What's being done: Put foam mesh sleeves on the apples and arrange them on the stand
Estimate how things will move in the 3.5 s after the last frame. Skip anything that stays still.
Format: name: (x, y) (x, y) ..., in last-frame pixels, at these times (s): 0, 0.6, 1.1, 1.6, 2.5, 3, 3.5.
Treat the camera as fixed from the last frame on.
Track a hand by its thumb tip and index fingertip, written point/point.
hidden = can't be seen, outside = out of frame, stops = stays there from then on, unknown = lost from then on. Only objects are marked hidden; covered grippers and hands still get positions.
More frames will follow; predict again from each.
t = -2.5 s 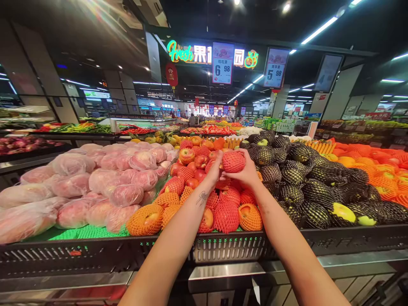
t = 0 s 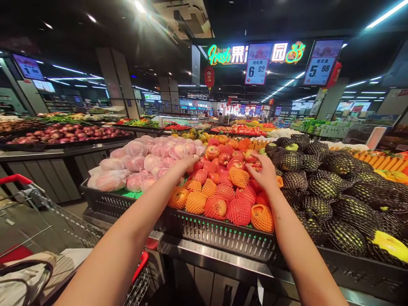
red foam mesh sleeve: hidden hidden hidden hidden (240, 162) (269, 156) hidden
left hand: (193, 172)/(202, 161) (104, 200)/(103, 194) (117, 275)/(111, 280) unknown

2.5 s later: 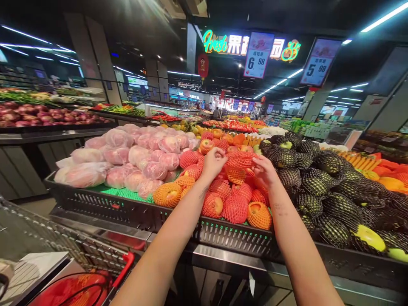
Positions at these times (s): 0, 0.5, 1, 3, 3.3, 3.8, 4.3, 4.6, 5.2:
red apple: hidden hidden (206, 169) (243, 180) (240, 170) (243, 170) (235, 164) (241, 168) (231, 155)
red foam mesh sleeve: (238, 159) (267, 153) hidden (244, 181) (240, 170) (241, 171) (235, 165) (241, 168) (231, 155)
left hand: (227, 159)/(225, 157) (218, 166)/(217, 162) (216, 171)/(210, 168) (248, 175)/(250, 173) (240, 160)/(243, 163) (239, 157)/(247, 162) (231, 150)/(240, 155) (239, 154)/(243, 159) (234, 154)/(225, 145)
right hand: (252, 160)/(252, 159) (278, 152)/(272, 148) unknown

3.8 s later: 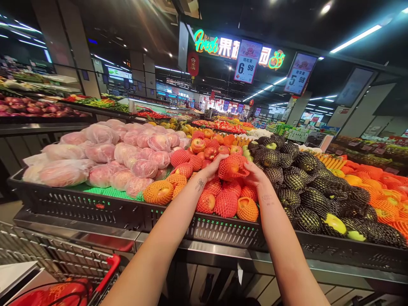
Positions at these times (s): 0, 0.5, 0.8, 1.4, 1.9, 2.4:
red apple: (233, 167) (226, 162) (231, 166) (222, 153) (221, 161) (221, 161)
red foam mesh sleeve: (231, 168) (226, 163) (231, 166) (222, 153) (221, 161) (221, 161)
left hand: (230, 155)/(237, 160) (223, 148)/(231, 153) (230, 153)/(234, 157) (225, 152)/(216, 143) (206, 167)/(203, 162) (215, 167)/(212, 161)
right hand: (243, 162)/(238, 160) (238, 157)/(237, 156) (226, 174)/(231, 150) (230, 165)/(242, 143) (239, 156)/(253, 142) (238, 160)/(239, 159)

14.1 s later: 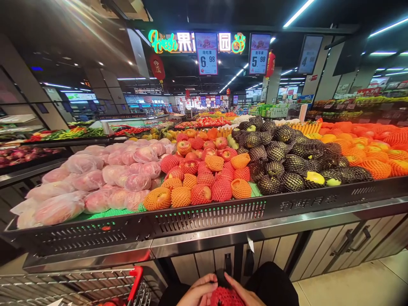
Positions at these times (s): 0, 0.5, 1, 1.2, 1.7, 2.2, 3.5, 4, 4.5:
red apple: (224, 300) (237, 294) (237, 289) (236, 295) (228, 278) (233, 280) (229, 291) (166, 181) (179, 174)
red foam mesh sleeve: (225, 298) (237, 293) (239, 291) (239, 294) (228, 278) (234, 279) (230, 291) (166, 181) (179, 174)
left hand: (216, 284)/(215, 282) (218, 304)/(222, 292) outside/(232, 284) outside/(234, 276) (241, 293)/(217, 255) (237, 299)/(226, 258) (218, 304)/(224, 272) (174, 189)/(157, 173) (181, 180)/(174, 166)

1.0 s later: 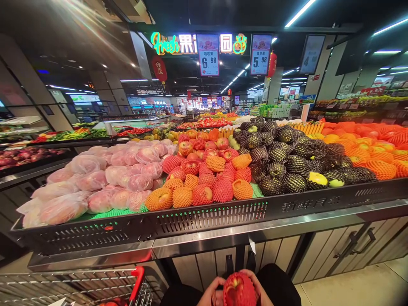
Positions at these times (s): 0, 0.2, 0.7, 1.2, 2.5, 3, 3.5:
red apple: (238, 290) (238, 297) (229, 279) (234, 281) (230, 293) (167, 181) (180, 174)
red foam mesh sleeve: (240, 292) (240, 296) (229, 279) (235, 280) (231, 293) (167, 181) (180, 174)
left hand: outside/(233, 285) outside/(235, 277) (242, 295)/(218, 256) (238, 301)/(227, 259) (219, 305)/(225, 273) (175, 189)/(158, 173) (182, 180)/(176, 166)
right hand: outside/(240, 274) outside/(240, 272) (243, 285)/(242, 277) (246, 285)/(246, 286) (245, 277)/(244, 272) (267, 271)/(263, 265) (272, 271)/(268, 266)

